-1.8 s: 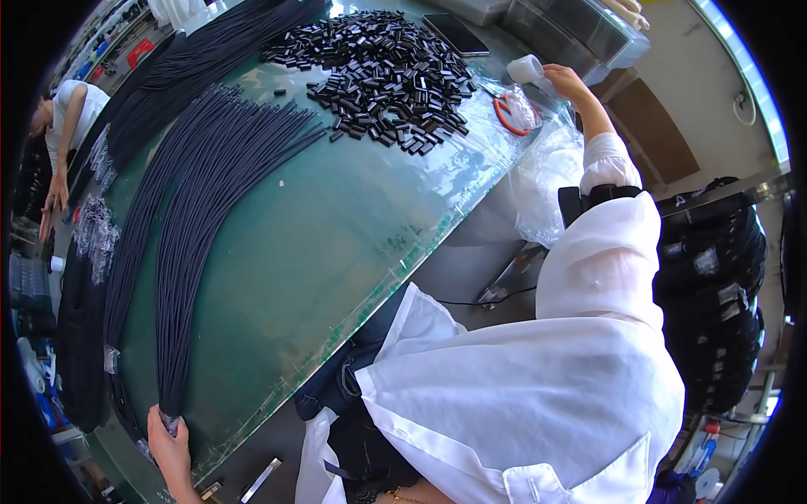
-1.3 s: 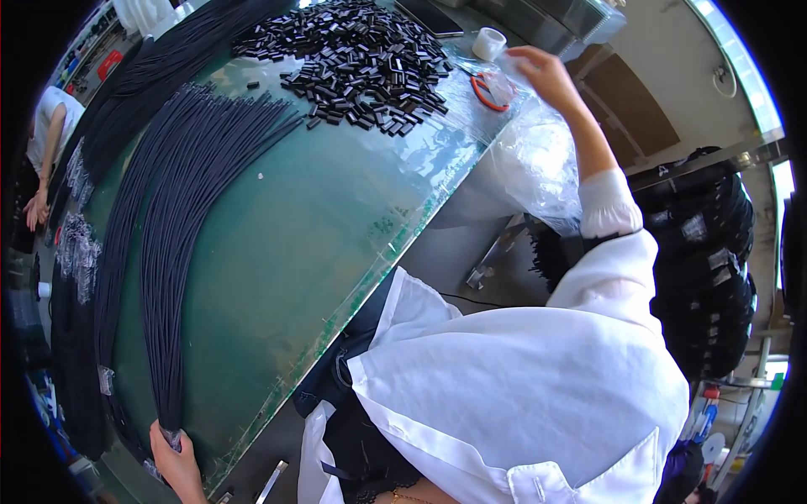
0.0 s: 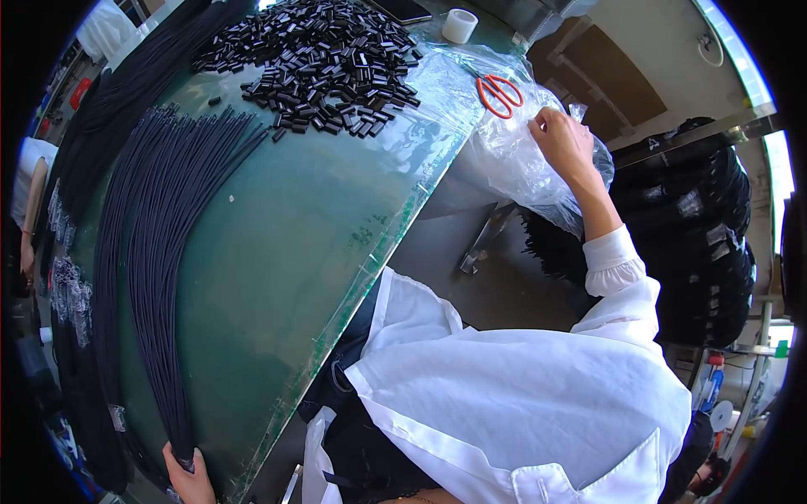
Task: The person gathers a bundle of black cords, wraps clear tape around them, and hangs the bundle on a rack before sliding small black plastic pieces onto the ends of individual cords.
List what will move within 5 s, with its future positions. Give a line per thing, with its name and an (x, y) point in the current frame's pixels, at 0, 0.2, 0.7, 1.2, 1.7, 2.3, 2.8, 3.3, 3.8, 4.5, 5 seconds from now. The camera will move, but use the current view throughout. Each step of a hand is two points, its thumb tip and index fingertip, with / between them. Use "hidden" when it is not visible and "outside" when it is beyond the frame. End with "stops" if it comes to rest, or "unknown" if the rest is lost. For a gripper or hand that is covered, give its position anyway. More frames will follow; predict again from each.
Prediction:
red-handled scissors: (493, 91) (493, 91) (493, 95) (478, 74) stops
taped bundle of black cords: (154, 290) (156, 288) (154, 287) (159, 285) (173, 383) (167, 432) hidden hidden hidden (710, 204) (746, 241)
left hand: (192, 455)/(171, 443) (191, 453)/(170, 443) (188, 452)/(167, 443) (190, 446)/(167, 439) (202, 460)/(180, 451) (191, 464)/(174, 465) (150, 496)/(131, 493) unknown
right hand: (534, 123)/(541, 120) (524, 125)/(532, 125) (500, 126)/(511, 112) (511, 110)/(525, 90) (485, 57)/(486, 58) (188, 398)/(135, 411) unknown

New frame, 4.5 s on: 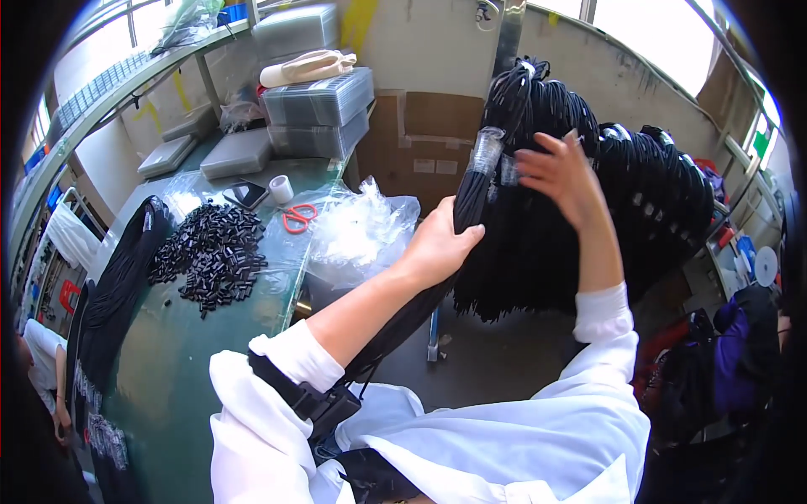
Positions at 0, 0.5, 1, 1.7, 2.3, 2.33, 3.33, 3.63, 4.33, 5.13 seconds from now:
taped bundle of black cords: (485, 157) (590, 131) (551, 159) hidden hidden hidden hidden hidden hidden hidden
long bundle of black cords: outside outside outside outside hidden hidden hidden hidden outside (137, 469)
clear plastic end wrap: hidden hidden hidden (125, 441) (125, 441) (125, 441) (192, 503) (131, 479) (228, 426) hidden
clear plastic end wrap: hidden hidden hidden hidden (112, 436) (112, 436) (131, 443) (129, 420) (131, 353) (161, 373)
left hand: (485, 230)/(469, 214) (361, 374)/(371, 351) (263, 414)/(270, 396) (159, 476)/(151, 467) (145, 477)/(124, 469) (144, 477)/(124, 469) outside outside (231, 473)/(203, 463) (167, 405)/(149, 392)
right hand: (565, 133)/(538, 139) (589, 108)/(577, 113) (534, 172)/(556, 141) (388, 387)/(392, 382) (429, 348)/(440, 349) (430, 346)/(443, 347) (140, 447)/(124, 441) (177, 461)/(161, 451) (230, 431)/(211, 418) (178, 378)/(165, 369)

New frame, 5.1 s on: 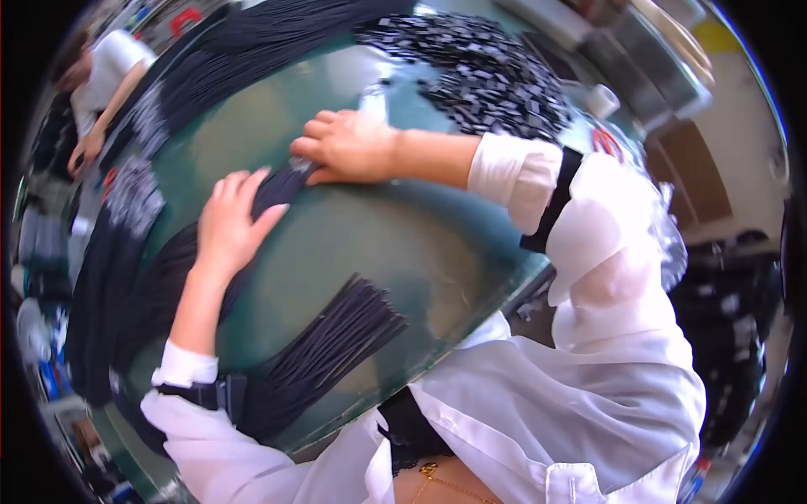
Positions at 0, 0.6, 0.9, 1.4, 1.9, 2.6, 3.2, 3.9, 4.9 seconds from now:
long bundle of black cords: (158, 290) (254, 222) (254, 222) (254, 222) (154, 291) (145, 312) (90, 309) (165, 280) (139, 319)
clear plastic end wrap: (303, 161) (686, 131) hidden hidden hidden hidden hidden hidden hidden
left hand: (272, 207)/(254, 173) (227, 242)/(219, 213) (244, 333)/(244, 313) (267, 348)/(263, 332) (109, 365)/(106, 361) (132, 371)/(121, 364) (82, 360)/(72, 354) (128, 369)/(118, 362) (131, 377)/(123, 368)
right hand: (316, 175)/(303, 151) (694, 101)/(675, 108) (644, 187)/(647, 188) (633, 185)/(634, 178) (578, 105)/(572, 94) (313, 189)/(291, 164) (130, 407)/(97, 373) (334, 336)/(316, 312) (298, 222)/(260, 194)

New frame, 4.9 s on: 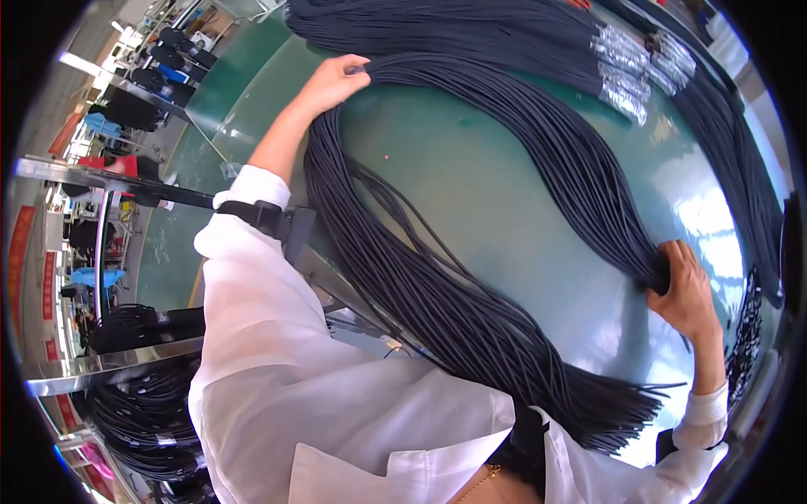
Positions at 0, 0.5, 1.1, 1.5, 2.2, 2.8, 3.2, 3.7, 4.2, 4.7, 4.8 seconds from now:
long bundle of black cords: (460, 78) (416, 58) (468, 92) (562, 137) (510, 128) (483, 129) (483, 132) (554, 168) (599, 187) (616, 205) (622, 221)
small bunch of black cords: hidden hidden hidden hidden hidden (467, 87) (481, 83) (631, 144) (661, 186) (661, 221) (669, 220)
left hand: (371, 77)/(369, 60) (405, 74)/(404, 40) (361, 97)/(348, 87) (373, 86)/(363, 71) (448, 105)/(440, 90) (462, 102)/(452, 86) (441, 84)/(430, 72) (452, 84)/(435, 62) (450, 85)/(440, 72) (482, 93)/(489, 76) (541, 114)/(556, 100)
right hand: (654, 298)/(666, 249) (440, 81)/(436, 39) (545, 137)/(557, 111) (699, 281)/(709, 260) (709, 266)/(712, 251) (482, 110)/(499, 98) (529, 110)/(529, 107) (698, 247)/(705, 245) (735, 277)/(738, 271) (725, 288)/(729, 281) (739, 281)/(739, 275)

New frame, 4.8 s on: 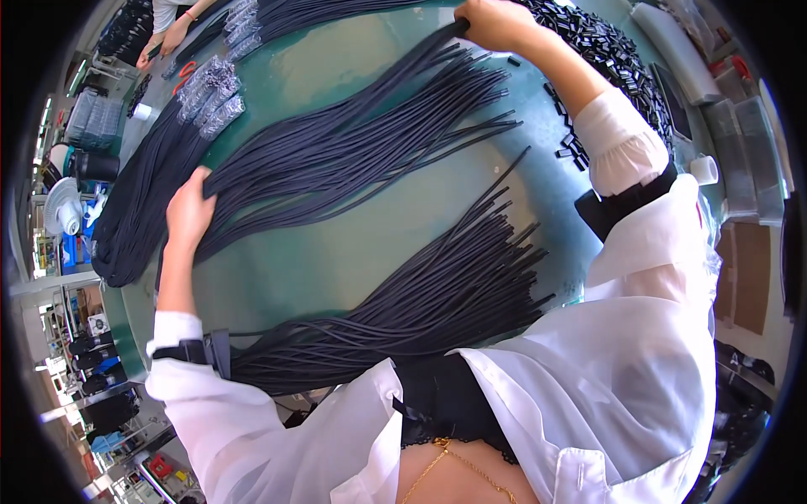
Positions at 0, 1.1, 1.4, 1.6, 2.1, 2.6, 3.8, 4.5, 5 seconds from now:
long bundle of black cords: (277, 189) (250, 166) stops
small bunch of black cords: (334, 113) (427, 51) (420, 45) (417, 43) (433, 48) (389, 16) (403, 28) (385, 23) (383, 24)
small black plastic piece: hidden (511, 56) (503, 54) (505, 50) (464, 57) (422, 67) hidden hidden hidden
small black plastic piece: hidden hidden hidden hidden hidden hidden hidden (486, 12) (464, 13)
left hand: (213, 193)/(208, 176) (453, 68)/(443, 74) (446, 66)/(442, 68) (448, 61)/(438, 73) (455, 57)/(449, 73) (412, 27)/(410, 40) (429, 40)/(423, 61) (412, 34)/(407, 44) (416, 35)/(414, 44)
right hand: (465, 32)/(465, 26) (516, 64)/(516, 58) (514, 52)/(507, 50) (516, 49)/(508, 48) (467, 65)/(462, 63) (521, 11)/(527, 9) (434, 47)/(431, 52) (489, 11)/(497, 7) (474, 7)/(469, 8)

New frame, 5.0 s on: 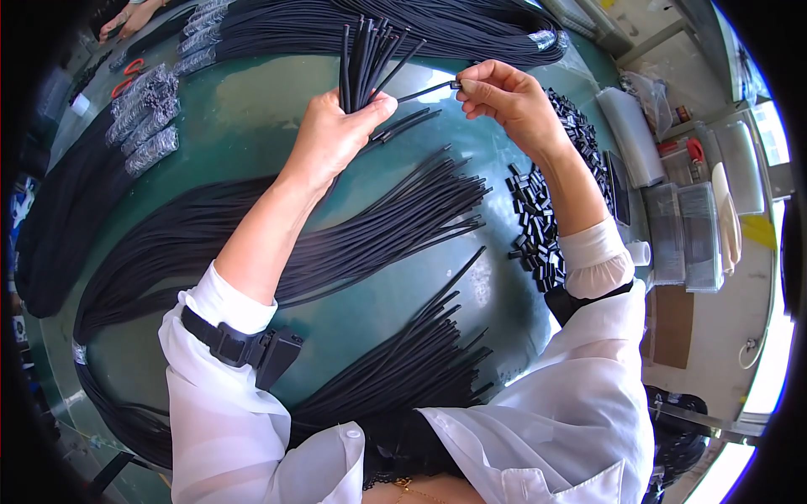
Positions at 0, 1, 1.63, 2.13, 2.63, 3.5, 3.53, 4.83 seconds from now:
small bunch of black cords: (362, 76) (367, 74) (370, 82) (379, 85) (343, 54) hidden hidden (363, 78)
left hand: (396, 101)/(389, 109) (391, 93)/(383, 105) (395, 103)/(384, 109) (403, 105)/(389, 121) (373, 70)/(367, 88) unknown
right hand: (469, 82)/(461, 80) (477, 72)/(478, 65) (468, 69)/(456, 69) (446, 86)/(440, 83) (441, 80)/(441, 80) (467, 61)/(456, 60) (467, 61)/(456, 61) (471, 61)/(463, 63)

